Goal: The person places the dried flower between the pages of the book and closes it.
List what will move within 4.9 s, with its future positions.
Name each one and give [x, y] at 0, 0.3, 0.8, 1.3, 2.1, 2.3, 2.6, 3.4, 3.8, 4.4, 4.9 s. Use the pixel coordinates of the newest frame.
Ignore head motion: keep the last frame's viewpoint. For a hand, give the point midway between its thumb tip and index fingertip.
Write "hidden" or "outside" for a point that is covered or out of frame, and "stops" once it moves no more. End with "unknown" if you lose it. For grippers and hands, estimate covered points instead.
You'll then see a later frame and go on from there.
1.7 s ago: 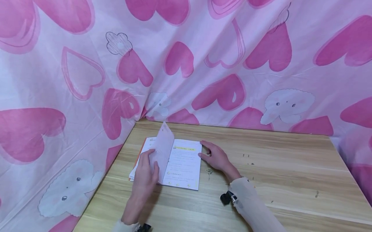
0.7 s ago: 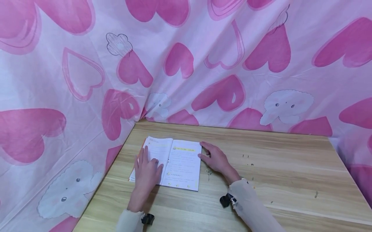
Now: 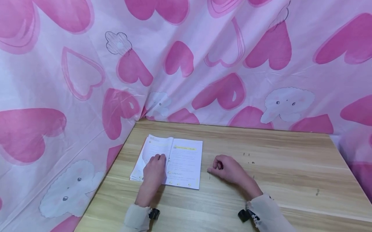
dried flower with greenish head: [209, 171] [210, 166] [212, 165] [209, 164] [184, 152] [183, 155] stops
left hand: [163, 163] [163, 164] [169, 159] [169, 160] [169, 160] [169, 160] [169, 160] [169, 161] [195, 178] [199, 176] [196, 171]
right hand: [212, 171] [213, 170] [218, 170] [217, 168] [190, 157] [190, 158] [193, 156] [200, 153] [200, 153] [199, 153] [204, 149]

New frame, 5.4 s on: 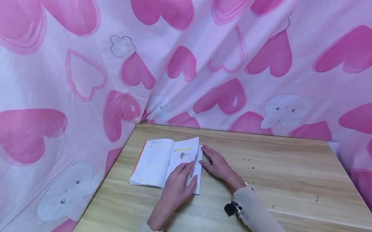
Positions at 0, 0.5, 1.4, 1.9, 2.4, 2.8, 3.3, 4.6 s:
dried flower with greenish head: [183, 155] [175, 155] hidden hidden hidden hidden hidden hidden
left hand: [195, 170] [184, 168] [160, 159] [150, 162] [147, 166] [159, 163] [169, 161] [170, 161]

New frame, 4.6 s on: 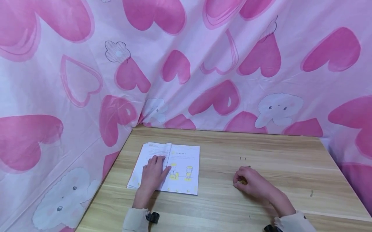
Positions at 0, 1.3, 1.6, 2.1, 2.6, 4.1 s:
dried yellow flower with thin stem: [242, 181] [230, 180] [231, 180] [233, 181] [235, 181] hidden
right hand: [236, 186] [233, 182] [231, 184] [232, 183] [239, 184] [221, 167]

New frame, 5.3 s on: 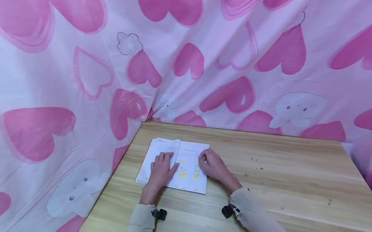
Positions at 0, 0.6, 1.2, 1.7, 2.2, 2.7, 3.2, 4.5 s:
orange paperback book: [175, 164] [175, 164] [175, 164] [175, 164] [180, 164] [186, 165] [190, 166] [189, 166]
left hand: [176, 160] [176, 160] [174, 160] [152, 162] [159, 158] [175, 160] [186, 164] [206, 174]
right hand: [200, 160] [205, 155] [208, 153] stops

